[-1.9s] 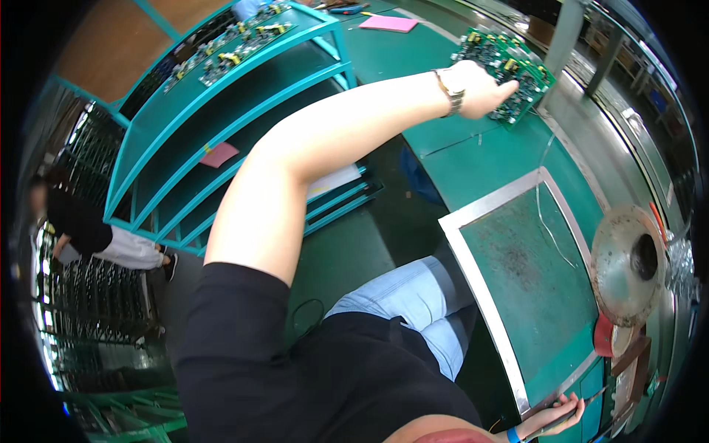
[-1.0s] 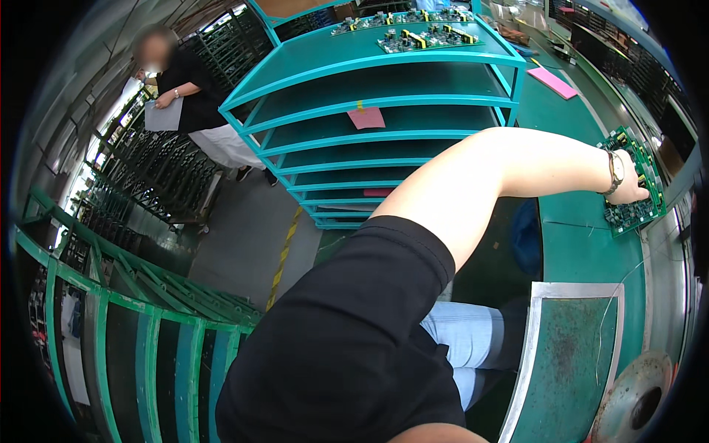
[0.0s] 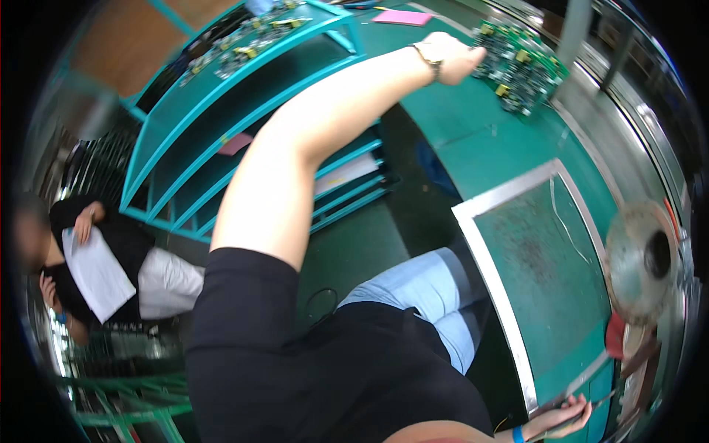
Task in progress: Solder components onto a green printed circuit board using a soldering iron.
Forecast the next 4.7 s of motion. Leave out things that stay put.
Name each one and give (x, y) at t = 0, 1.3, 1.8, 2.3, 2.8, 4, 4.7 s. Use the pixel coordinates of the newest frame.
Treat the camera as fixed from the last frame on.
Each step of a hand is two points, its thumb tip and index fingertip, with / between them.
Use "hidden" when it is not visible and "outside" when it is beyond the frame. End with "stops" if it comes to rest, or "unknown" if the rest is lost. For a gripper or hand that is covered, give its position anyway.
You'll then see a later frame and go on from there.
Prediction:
left hand: (458, 66)/(476, 55) (495, 61)/(509, 50) (465, 42)/(473, 32) (458, 39)/(464, 29) (494, 59)/(501, 44) (501, 67)/(495, 57) (522, 62)/(511, 53)

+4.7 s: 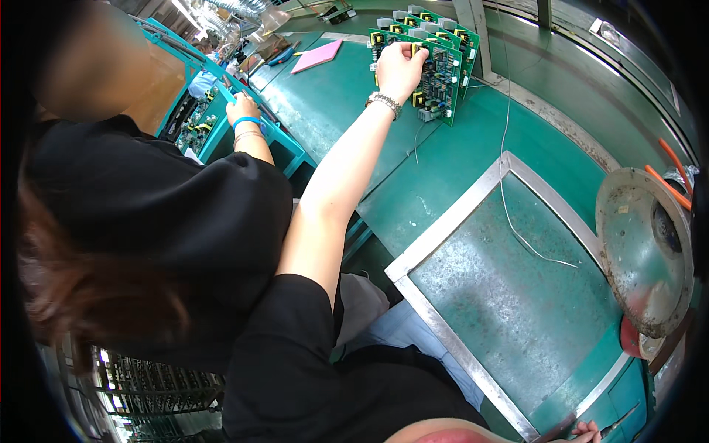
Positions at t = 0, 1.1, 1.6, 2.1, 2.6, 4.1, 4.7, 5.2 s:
soldering iron: (606, 431) outside (594, 440) (596, 438) hidden (598, 438) (585, 438) outside
green circuit board: (418, 75) (369, 111) (364, 128) (404, 158) (539, 146) (556, 135) (580, 80) (603, 94)
left hand: (425, 53)/(411, 50) (340, 126)/(346, 115) (344, 148)/(344, 134) (334, 167)/(360, 138) (498, 121)/(512, 112) (528, 111)/(530, 112) (556, 53)/(561, 54) (578, 75)/(582, 77)

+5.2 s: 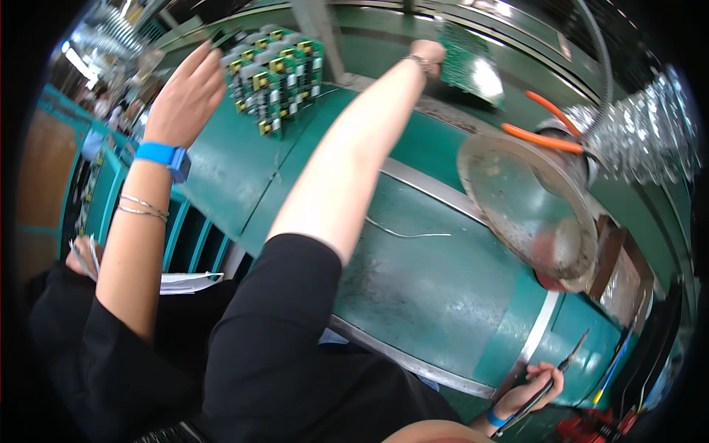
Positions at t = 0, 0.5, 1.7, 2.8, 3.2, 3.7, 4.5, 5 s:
soldering iron: (554, 379) (557, 376) (559, 374) (562, 378) (563, 379) (563, 381) (566, 371) (563, 372)
solder wire: (393, 233) (393, 233) (393, 233) (393, 233) (393, 233) (393, 233) (408, 207) (414, 227)
green circuit board: (470, 62) (455, 67) hidden hidden hidden hidden hidden hidden
green circuit board: (253, 91) (253, 91) (272, 233) (430, 296) stops
left hand: (441, 51)/(446, 52) (443, 96)/(440, 79) (200, 220)/(205, 193) (391, 239)/(408, 219) (386, 308)/(425, 248) (403, 217)/(411, 205) (386, 199)/(393, 193) (389, 216)/(400, 210)
right hand: (550, 374)/(554, 369) (553, 373)/(558, 367) (553, 369)/(561, 365) (557, 376)/(564, 373) (557, 378)/(565, 375) (555, 385)/(564, 380) (554, 386)/(566, 376) (553, 384)/(573, 375)

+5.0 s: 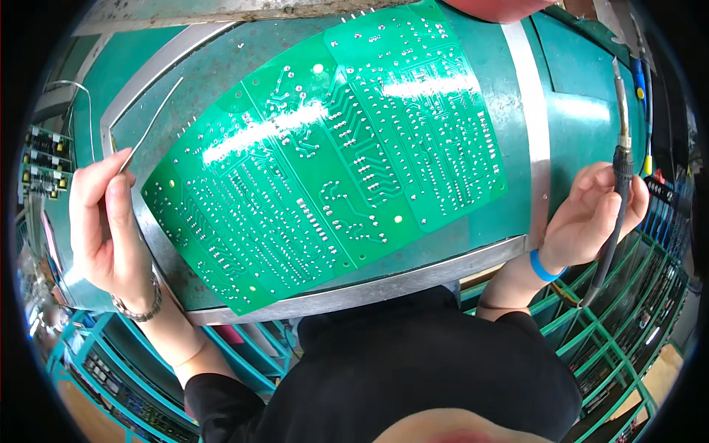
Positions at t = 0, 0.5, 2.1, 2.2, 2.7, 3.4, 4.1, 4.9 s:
soldering iron: (623, 172) (614, 162) (621, 174) (619, 172) (616, 172) (617, 164) (624, 166) (552, 282)
solder wire: (128, 158) (136, 132) (142, 112) (138, 114) (144, 114) (145, 110) (121, 127) (441, 295)
left hand: (113, 180)/(118, 154) (128, 169)/(134, 131) (121, 141)/(120, 106) (112, 143)/(112, 111) (117, 142)/(118, 113) (119, 143)/(118, 113) (104, 151)/(107, 127) (329, 219)/(341, 201)
right hand: (618, 204)/(639, 172) (619, 201)/(625, 166) (624, 201)/(629, 165) (624, 200)/(626, 162) (624, 201)/(624, 160) (624, 199)/(623, 156) (627, 199)/(628, 159) (549, 313)/(575, 299)

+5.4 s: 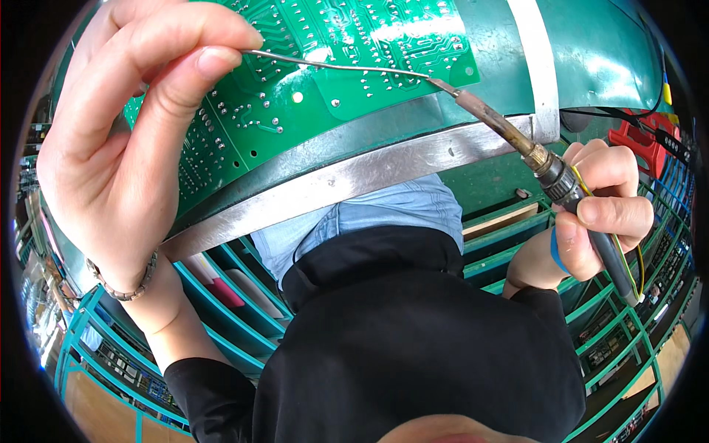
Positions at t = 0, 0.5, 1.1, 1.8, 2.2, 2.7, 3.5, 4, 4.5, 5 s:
soldering iron: (559, 183) (559, 181) (573, 182) (556, 183) (574, 182) hidden hidden (607, 58) (567, 39) (552, 29)
solder wire: (288, 59) (291, 58) (259, 35) (297, 61) (267, 37) (125, 20) (174, 26) (176, 39) (190, 42) (197, 39)
left hand: (211, 62)/(225, 42) (215, 58)/(230, 38) (165, 48)/(183, 29) (227, 64)/(240, 44) (181, 43)/(195, 30) unknown
right hand: (549, 228)/(594, 215) (549, 227)/(593, 214) (562, 232)/(604, 220) (549, 225)/(586, 216) (563, 230)/(607, 221) unknown

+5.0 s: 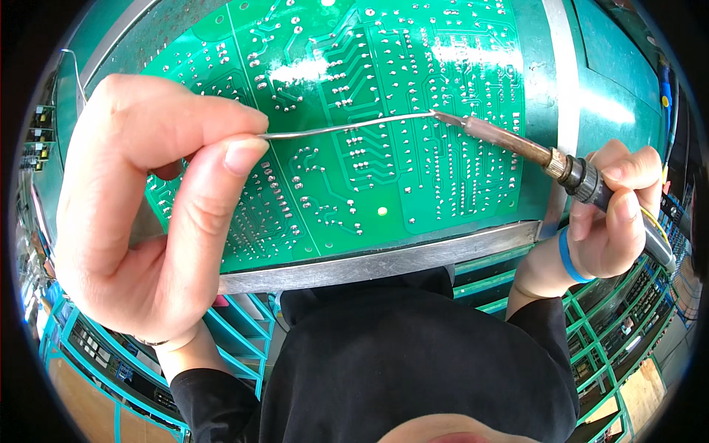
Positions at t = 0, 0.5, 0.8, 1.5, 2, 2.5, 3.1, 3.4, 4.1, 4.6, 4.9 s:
soldering iron: (582, 181) (599, 186) (590, 187) (589, 186) (665, 146) (662, 103) (648, 138) (648, 136) (645, 137) (641, 134) (639, 132)
solder wire: (299, 133) (281, 126) (290, 133) (284, 122) (238, 95) (229, 91) (257, 105) (250, 94) (240, 70) (234, 62) (230, 54)
left hand: (235, 142)/(226, 123) (211, 137)/(208, 116) (224, 140)/(214, 122) (215, 135)/(212, 120) (153, 128)/(167, 99) (148, 122)/(157, 82) (196, 120)/(186, 86) (188, 115)/(180, 81) (184, 92)/(173, 68) (165, 94)/(167, 74) (165, 85)/(161, 68)
right hand: (630, 202)/(616, 172) (644, 224)/(634, 181) (637, 215)/(626, 182) (634, 217)/(623, 175) (685, 186)/(677, 147) unknown

